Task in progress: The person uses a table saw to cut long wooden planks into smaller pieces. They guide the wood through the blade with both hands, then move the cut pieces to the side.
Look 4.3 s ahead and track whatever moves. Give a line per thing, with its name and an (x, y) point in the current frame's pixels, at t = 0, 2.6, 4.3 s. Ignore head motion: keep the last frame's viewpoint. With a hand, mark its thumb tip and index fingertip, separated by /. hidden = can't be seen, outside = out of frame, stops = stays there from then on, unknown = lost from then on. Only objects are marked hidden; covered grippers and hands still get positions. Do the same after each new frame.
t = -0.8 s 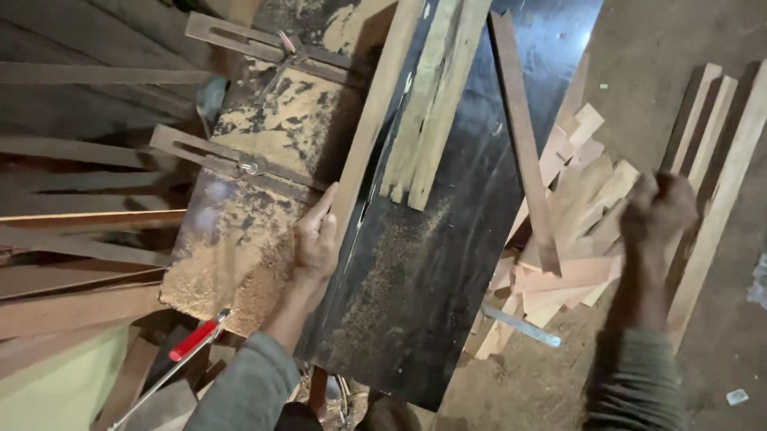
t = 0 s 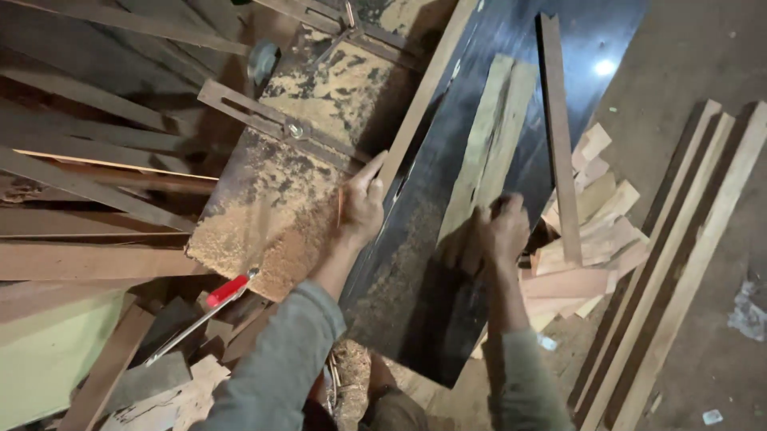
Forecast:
thick yellowish wooden plank: hidden (469, 286) outside
left hand: (377, 182)/(389, 153) (378, 392)/(376, 388) outside
right hand: (480, 209)/(504, 206) (439, 327)/(457, 336) outside

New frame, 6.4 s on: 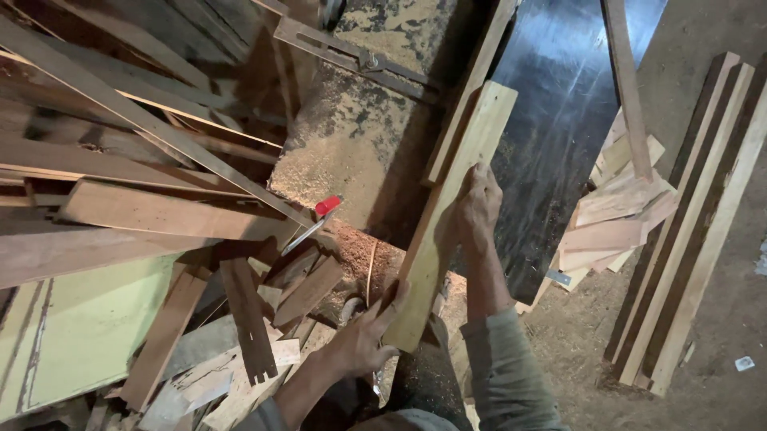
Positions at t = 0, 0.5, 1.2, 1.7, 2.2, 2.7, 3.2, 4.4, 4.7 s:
thick yellowish wooden plank: (448, 215) (459, 199) (464, 186) (465, 178) (468, 169) (472, 163) (476, 154) (485, 133) (488, 128)
notched brown push stick: (624, 66) (624, 66) (624, 66) (624, 66) (624, 66) (624, 66) (624, 66) (624, 66) (619, 51)
left hand: (397, 351)/(404, 279) (399, 329)/(417, 266) (391, 308)/(426, 271) (399, 305)/(427, 265) (399, 298)/(437, 251) (400, 293)/(438, 247) (406, 281)/(440, 237) (439, 256)/(458, 220) (424, 259)/(460, 211)
right hand: (483, 167)/(476, 177) (491, 150)/(482, 144) (496, 136)/(491, 128) (495, 123)/(485, 121) (499, 117)/(496, 115) (502, 110)/(498, 109) (503, 101)/(501, 101) (514, 106)/(515, 97) (611, 108)/(652, 89)

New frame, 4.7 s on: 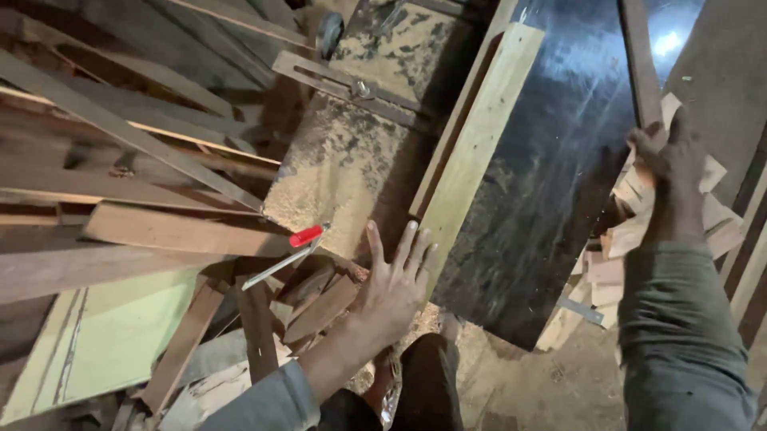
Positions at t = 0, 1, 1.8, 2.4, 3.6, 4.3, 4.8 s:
thick yellowish wooden plank: (470, 156) (475, 131) (477, 129) (479, 119) (475, 126) (474, 125) (477, 115)
notched brown push stick: (641, 66) (530, 184) stops
left hand: (400, 292)/(438, 244) (414, 282)/(421, 263) (407, 278)/(423, 251) (410, 271)/(426, 236) (411, 247)/(451, 197) (431, 146)/(437, 138) (427, 138)/(440, 139)
right hand: (630, 130)/(682, 107) (461, 189)/(468, 177) (470, 180)/(477, 169) (477, 169)/(485, 161) (464, 191)/(476, 177) (467, 181)/(473, 165) (475, 173)/(474, 160)

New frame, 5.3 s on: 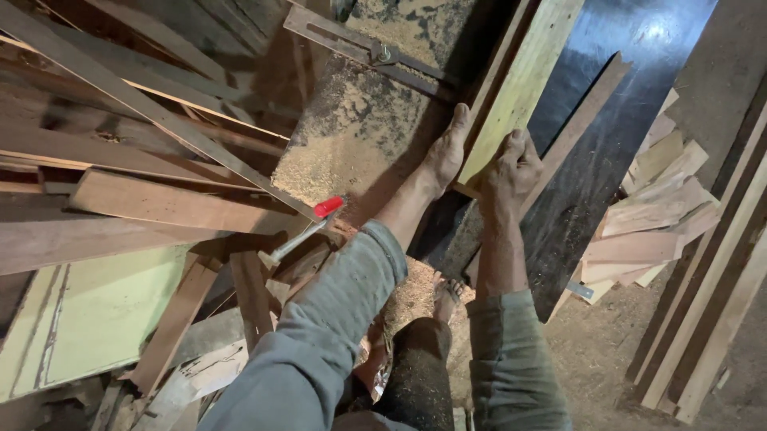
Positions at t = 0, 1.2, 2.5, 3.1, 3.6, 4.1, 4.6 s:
thick yellowish wooden plank: (523, 74) (536, 56) (541, 46) (542, 43) (543, 37) (544, 31) (547, 26)
right hand: (525, 135)/(516, 124) (539, 104)/(511, 117) (545, 76)/(521, 83) (548, 76)/(522, 91) (552, 70)/(529, 88) (556, 65)/(540, 63) (558, 51)/(536, 64)

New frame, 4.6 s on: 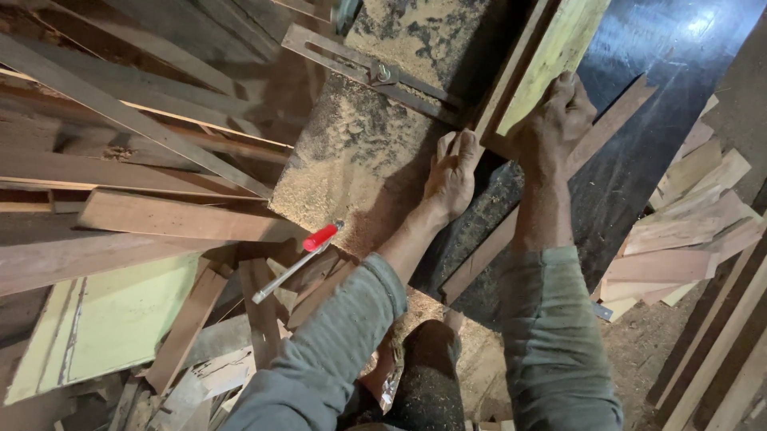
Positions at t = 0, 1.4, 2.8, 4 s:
thick yellowish wooden plank: (557, 48) (566, 27) outside outside
left hand: (470, 137)/(476, 135) (475, 140)/(465, 130) (481, 140)/(466, 132) (488, 135)/(467, 131)
right hand: (569, 76)/(546, 87) (580, 55)/(560, 77) (596, 33)/(580, 63) outside

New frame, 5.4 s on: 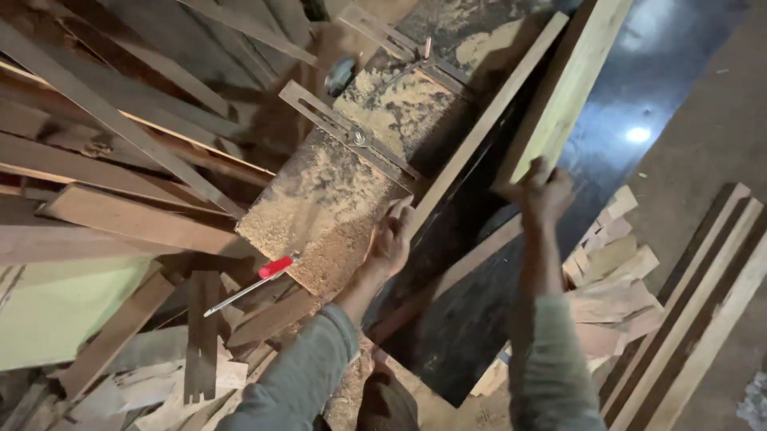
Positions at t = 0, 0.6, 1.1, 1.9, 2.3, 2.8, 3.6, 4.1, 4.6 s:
thick yellowish wooden plank: (569, 84) (520, 195) (486, 245) outside (345, 411) (346, 368) (381, 327) (396, 307) (396, 302)
notched brown push stick: (473, 257) (490, 277) (491, 276) (496, 264) stops
left hand: (409, 205)/(411, 199) (414, 349)/(421, 342) (356, 379)/(361, 360) outside (345, 422)/(362, 371) (297, 429)/(311, 416) (332, 394)/(322, 369) (346, 371)/(354, 357) outside/(347, 370)
right hand: (544, 157)/(534, 174) (474, 271)/(472, 282) (415, 301)/(449, 315) outside outside/(372, 393) (340, 374)/(349, 372) (416, 291)/(407, 310) (433, 265)/(427, 288) (439, 260)/(431, 279)

